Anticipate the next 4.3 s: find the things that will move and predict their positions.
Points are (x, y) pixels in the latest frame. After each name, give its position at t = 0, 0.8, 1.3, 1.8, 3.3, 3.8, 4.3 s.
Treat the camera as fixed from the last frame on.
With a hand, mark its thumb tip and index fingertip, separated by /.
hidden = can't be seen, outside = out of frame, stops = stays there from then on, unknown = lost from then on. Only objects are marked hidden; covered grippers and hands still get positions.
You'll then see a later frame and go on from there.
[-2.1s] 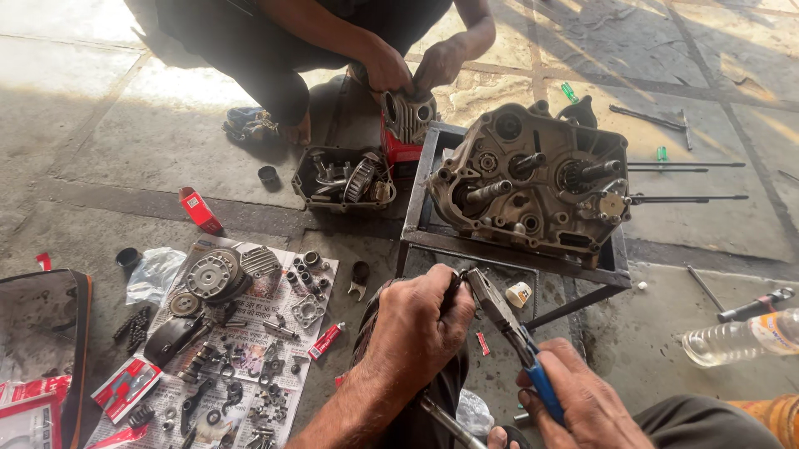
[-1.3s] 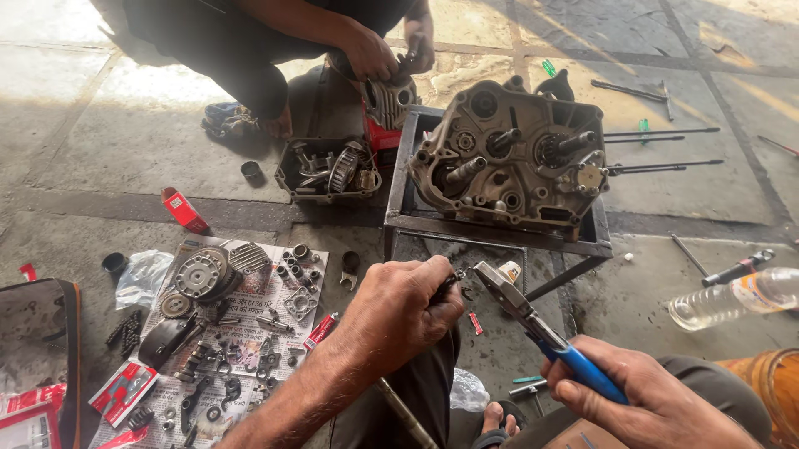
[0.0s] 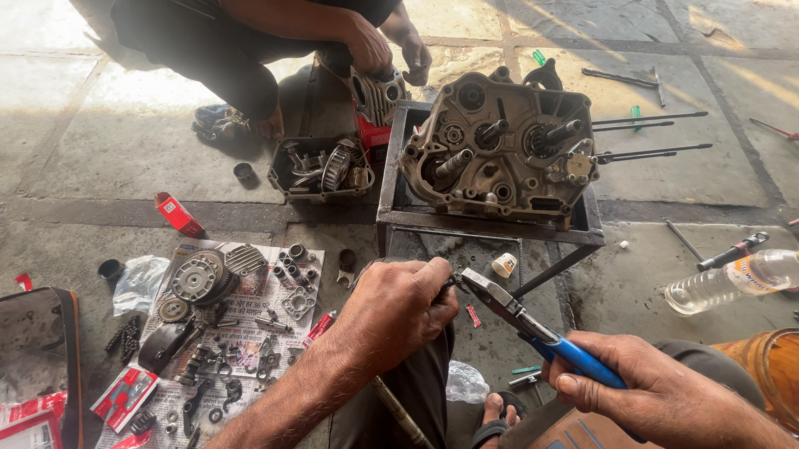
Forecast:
blue-handled pliers: (534, 328) (507, 312) (499, 307) (500, 320) (518, 344) (515, 343) (500, 332)
metal gear shift shaft with spring and lever arm: (377, 382) (358, 357) (377, 355) (373, 375) (384, 377) (382, 377) (389, 375)
left hand: (454, 297)/(431, 292) (440, 266)/(426, 288) (440, 263)/(432, 281) (440, 274)/(436, 293) (450, 286)/(441, 289) (449, 287)/(439, 290) (452, 281)/(431, 283)
right hand: (559, 382)/(575, 386) (509, 356)/(519, 348) (497, 344)/(506, 341) (502, 367)/(510, 363) (531, 401)/(525, 403) (526, 402)/(535, 407) (501, 377)/(509, 366)

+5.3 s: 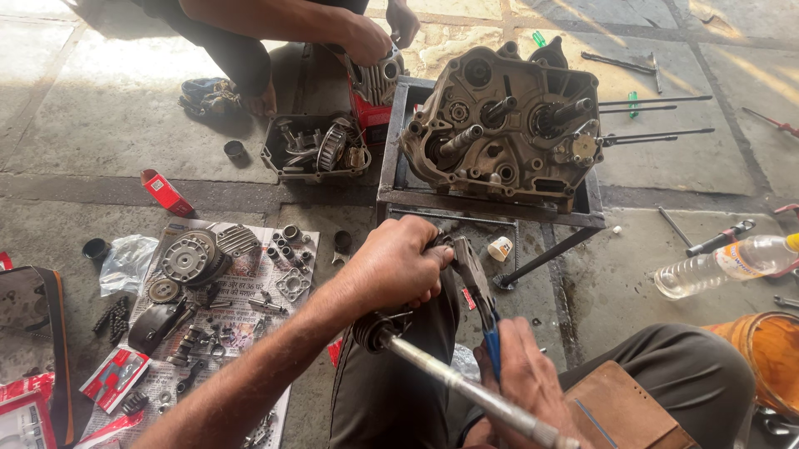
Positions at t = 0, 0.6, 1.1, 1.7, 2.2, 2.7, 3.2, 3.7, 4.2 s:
blue-handled pliers: (487, 312) (538, 338) (520, 329) (503, 323) (477, 331) (473, 333) (483, 329) (497, 315) (478, 319)
metal gear shift shaft with spring and lever arm: (386, 338) (369, 379) (403, 375) (387, 358) (403, 375) (397, 379) (398, 378) (389, 366) (401, 372)
left hand: (453, 255)/(437, 274) (457, 289)/(449, 306) (466, 280)/(441, 286) (453, 271)/(436, 270) (458, 273)/(449, 289) (456, 277)/(443, 291) (454, 273)/(436, 292) (445, 263)/(438, 287) (444, 262)/(437, 284)
right hand: (481, 352)/(495, 330) (536, 398)/(533, 374) (515, 389)/(516, 359) (497, 375)/(501, 356) (465, 382)/(469, 361) (461, 378)/(469, 351) (477, 370)/(492, 345) (522, 361)/(514, 331) (484, 375)/(484, 333)

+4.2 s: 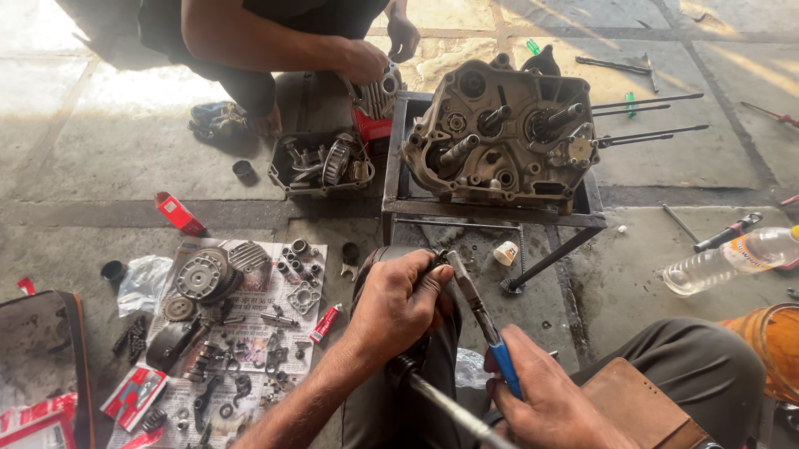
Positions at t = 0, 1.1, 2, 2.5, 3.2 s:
blue-handled pliers: (486, 323) (509, 267) (509, 331) (519, 334) (491, 342)
metal gear shift shaft with spring and lever arm: (411, 377) (368, 361) (402, 387) (399, 380) (404, 375)
left hand: (448, 267)/(442, 289) (423, 270)/(427, 294) (444, 276)/(441, 267) (443, 275)/(443, 269) (440, 277)/(436, 275)
right hand: (494, 378)/(492, 337) (494, 329)/(484, 297) (498, 382)/(514, 350) (519, 400)/(529, 378) (484, 390)/(486, 376)

